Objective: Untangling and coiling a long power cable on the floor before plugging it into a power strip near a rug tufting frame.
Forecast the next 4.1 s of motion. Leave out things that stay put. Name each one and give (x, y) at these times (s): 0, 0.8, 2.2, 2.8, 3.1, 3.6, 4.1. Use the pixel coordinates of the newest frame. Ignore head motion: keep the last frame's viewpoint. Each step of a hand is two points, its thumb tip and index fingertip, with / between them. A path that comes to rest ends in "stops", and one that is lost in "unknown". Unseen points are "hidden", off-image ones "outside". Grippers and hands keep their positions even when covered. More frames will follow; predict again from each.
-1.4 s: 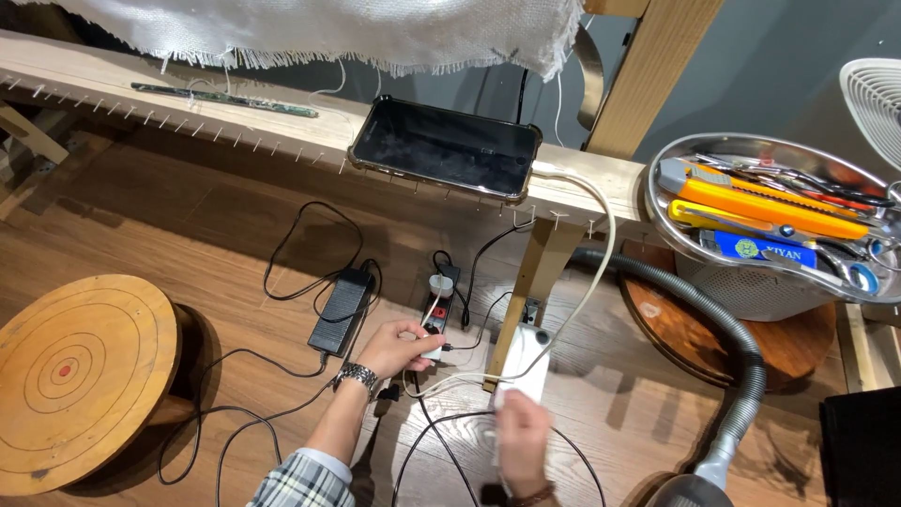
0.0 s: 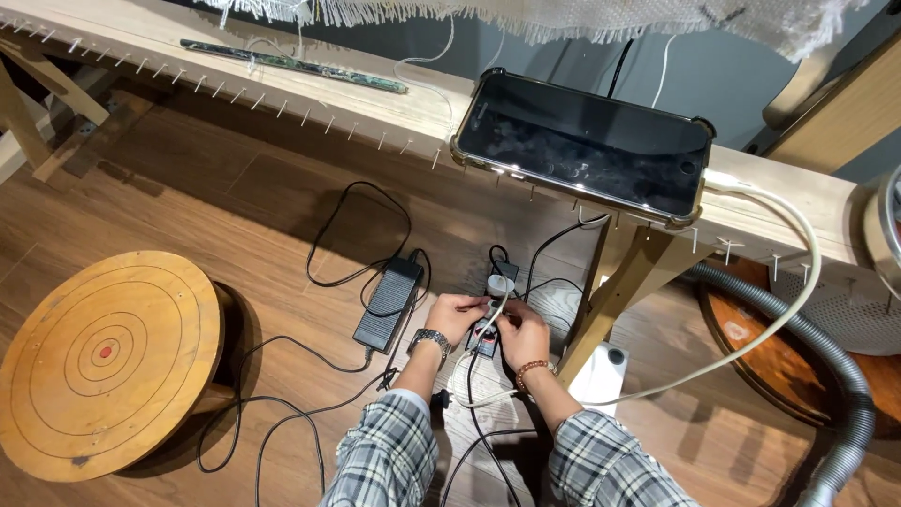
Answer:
thin black cable with small plug: (543, 283) (548, 276) (567, 263) stops
white charging cable: (465, 394) (465, 394) (489, 372) (482, 377) stops
left hand: (490, 307)/(488, 296) (497, 301)/(490, 294) (496, 385)/(498, 389) (564, 433)/(548, 414) (567, 429)/(554, 409) (477, 402)/(473, 401) (389, 366)/(350, 340)
right hand: (494, 312)/(501, 304) (496, 326)/(511, 309) (614, 395)/(616, 378) (609, 401)/(613, 387) (610, 401)/(613, 385) (601, 440)/(590, 445) (532, 469)/(523, 483)

